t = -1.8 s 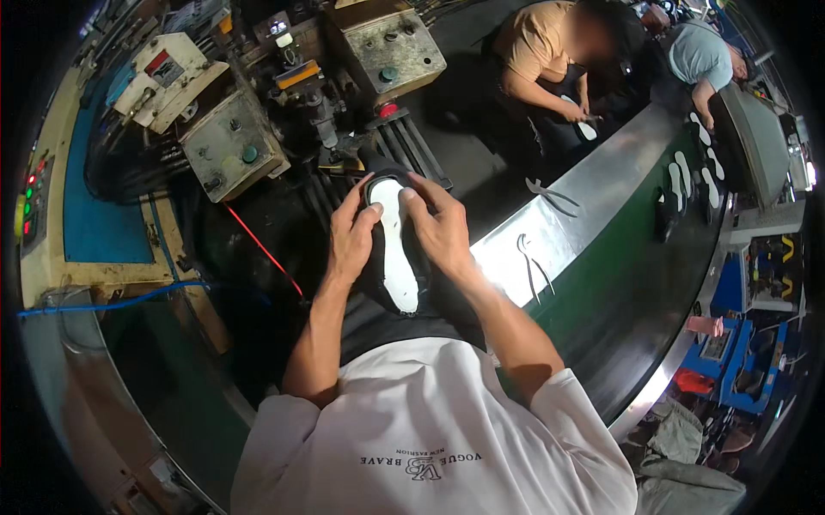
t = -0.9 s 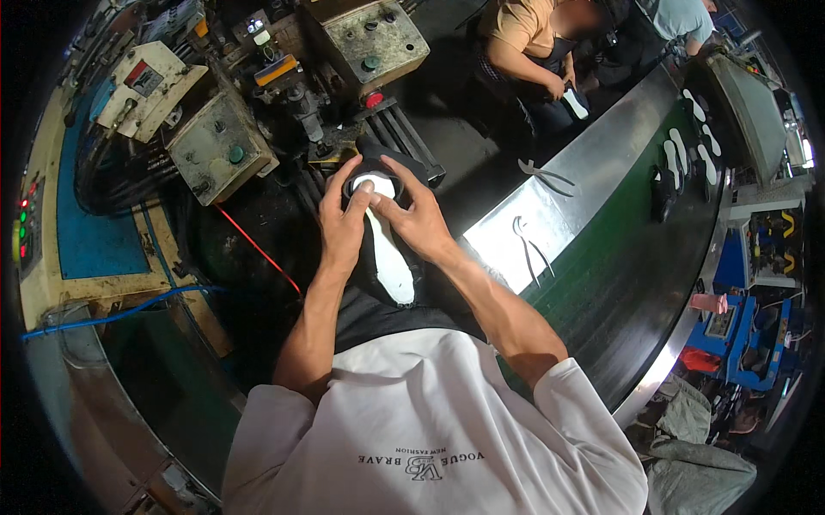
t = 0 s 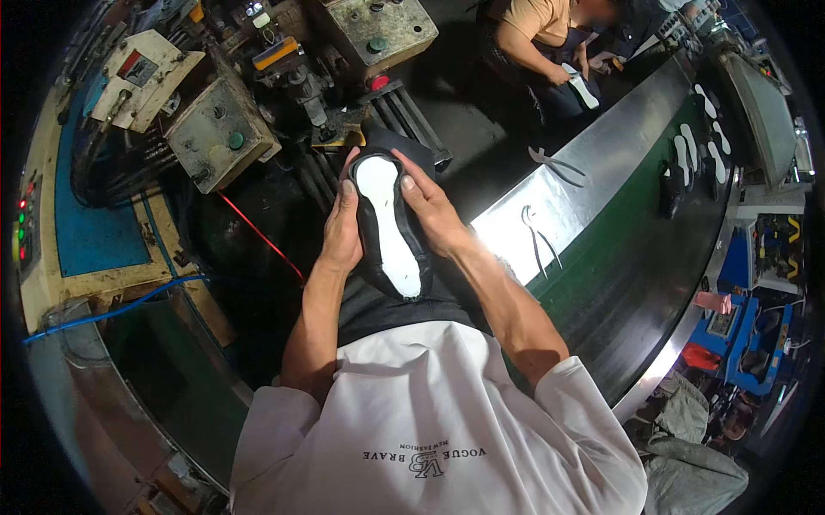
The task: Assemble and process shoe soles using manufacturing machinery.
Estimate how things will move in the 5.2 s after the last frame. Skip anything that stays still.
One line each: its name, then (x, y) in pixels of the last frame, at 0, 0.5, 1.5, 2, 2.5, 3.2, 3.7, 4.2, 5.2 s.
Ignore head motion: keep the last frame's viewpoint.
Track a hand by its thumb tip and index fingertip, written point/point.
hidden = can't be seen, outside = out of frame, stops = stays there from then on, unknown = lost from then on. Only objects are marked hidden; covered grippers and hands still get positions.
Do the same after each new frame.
black shoe with white insole: (389, 225) (377, 226) (368, 116) outside (233, 9) (242, 10) (245, 10) (247, 8) (231, 4)
left hand: (345, 177)/(360, 151) (355, 185)/(350, 152) (301, 130)/(310, 116) (324, 227)/(327, 222) (294, 217)/(298, 211) (241, 22)/(231, 27) outside outside (309, 217)/(311, 208)
right hand: (401, 179)/(389, 157) (385, 256)/(402, 205) (416, 219)/(375, 168) (284, 51)/(248, 16) (271, 68)/(236, 35) (263, 64)/(240, 31) (255, 65)/(237, 35) stops

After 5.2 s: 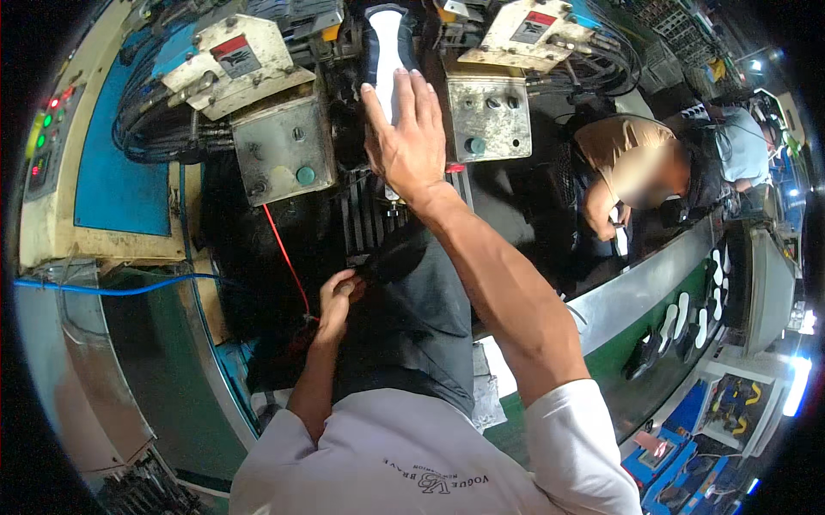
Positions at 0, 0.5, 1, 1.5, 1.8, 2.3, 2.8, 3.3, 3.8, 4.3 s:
black shoe with white insole: (388, 67) (390, 57) outside outside (398, 1) stops
left hand: (350, 279)/(354, 268) (370, 276)/(373, 268) (373, 267)/(375, 266) (374, 234)/(378, 222) (221, 171)/(209, 157) (182, 142)/(184, 127) (179, 147)/(181, 138) stops
right hand: (375, 129)/(369, 88) (374, 125)/(369, 83) (357, 36)/(353, 6) (358, 30)/outside (422, 218)/(431, 191) (408, 238)/(425, 216) (388, 235)/(401, 213) (382, 237)/(395, 215) (387, 235)/(401, 214) (390, 232)/(404, 213)

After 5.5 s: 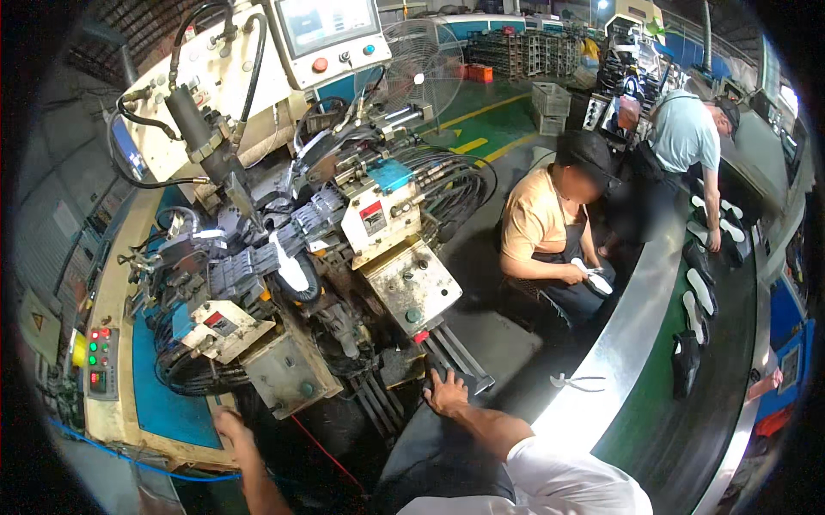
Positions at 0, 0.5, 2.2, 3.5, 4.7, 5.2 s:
black shoe with white insole: (686, 363) (686, 363) (686, 363) (647, 400) (414, 457) (420, 458)
left hand: (220, 397)/(222, 396) (283, 305)/(303, 304) (296, 476)/(300, 476) (336, 428)/(338, 428) (407, 429)/(399, 412) (403, 421)/(404, 407)
right hand: (424, 392)/(433, 370) (431, 393)/(444, 371) (447, 415)/(458, 402) (626, 427)/(632, 433) (425, 461)/(440, 430) (414, 434)/(426, 405)

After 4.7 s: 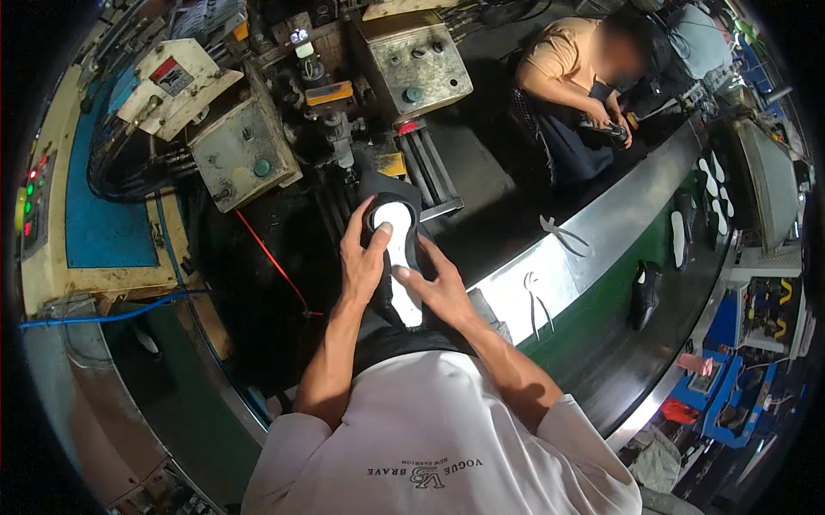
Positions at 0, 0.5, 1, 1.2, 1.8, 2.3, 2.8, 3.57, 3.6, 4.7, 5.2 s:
black shoe with white insole: (398, 261) (405, 264) (407, 262) (410, 263) (404, 262) (362, 240) (303, 39) (298, 43) stops
left hand: (385, 225)/(376, 203) (380, 214)/(383, 197) (381, 215)/(389, 196) (363, 214)/(390, 199) (387, 220)/(380, 202) (335, 202)/(338, 191) (154, 165)/(141, 157) (154, 169)/(143, 160) (153, 170)/(142, 162) (158, 167)/(151, 162) (158, 167)/(151, 161)
right hand: (400, 274)/(420, 236) (391, 234)/(409, 200) (394, 233)/(409, 202) (434, 229)/(416, 211) (396, 248)/(412, 213) (409, 302)/(372, 279) (324, 104)/(297, 59) (312, 116)/(306, 60) (311, 118)/(314, 56) (302, 107)/(289, 62) (300, 104)/(290, 60)

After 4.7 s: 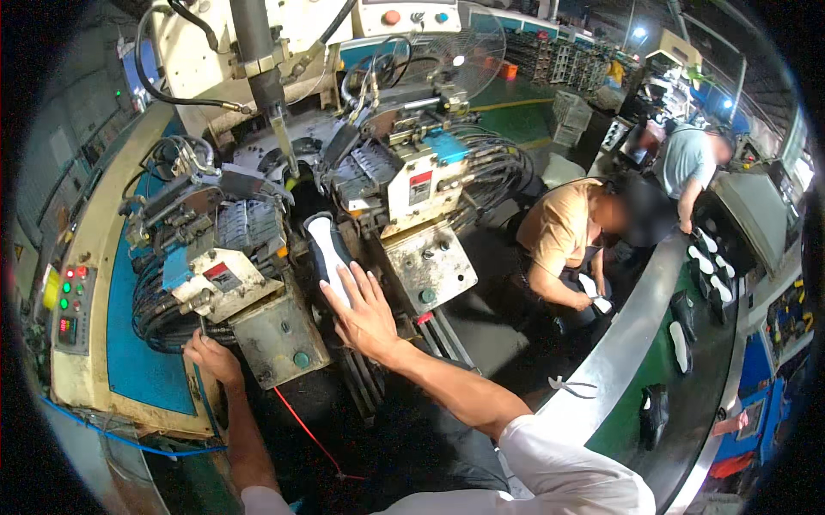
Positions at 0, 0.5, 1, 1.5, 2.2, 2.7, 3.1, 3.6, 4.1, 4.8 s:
black shoe with white insole: (331, 261) (331, 262) (307, 203) (309, 197) (359, 305) stops
black shoe with white insole: (654, 416) (654, 416) (654, 416) (654, 416) (654, 416) (648, 421) (643, 429) (597, 434) (448, 415) (436, 449)
left hand: (203, 336)/(195, 328) (203, 336)/(195, 328) (201, 340)/(195, 331) (198, 340)/(192, 332) (174, 326)/(167, 321) (214, 366)/(213, 365) (310, 407)/(310, 400) (531, 391)/(534, 397) (442, 425)/(434, 403) (411, 414)/(415, 394)
right hand: (339, 320)/(325, 283) (337, 317)/(326, 281) (307, 248)/(299, 211) (300, 225)/(296, 200) (576, 486)/(582, 482) (636, 454)/(656, 454) (616, 452)/(624, 452) (563, 483)/(581, 465) (456, 428)/(464, 405) (434, 435)/(441, 404)

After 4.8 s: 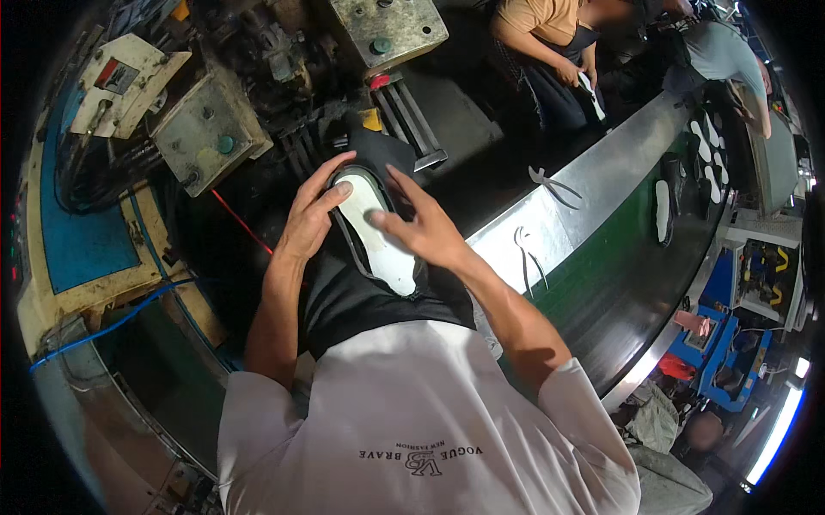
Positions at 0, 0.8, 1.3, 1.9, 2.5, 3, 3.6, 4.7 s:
black shoe with white insole: (374, 232) (368, 232) (370, 235) (381, 231) (403, 222) (401, 221) (396, 202) (404, 106)
left hand: (348, 184)/(356, 158) (346, 186)/(355, 164) (342, 194)/(351, 171) (365, 190)/(377, 166) (369, 177)/(380, 160) (384, 178)/(390, 155) (392, 238)/(379, 210) (236, 53)/(238, 54)
right hand: (380, 215)/(391, 172) (354, 212)/(370, 171) (358, 230)/(372, 172) (368, 210)/(369, 157) (389, 191)/(390, 148) (406, 179)/(401, 150) (408, 293)/(414, 230) (436, 232)/(432, 180)

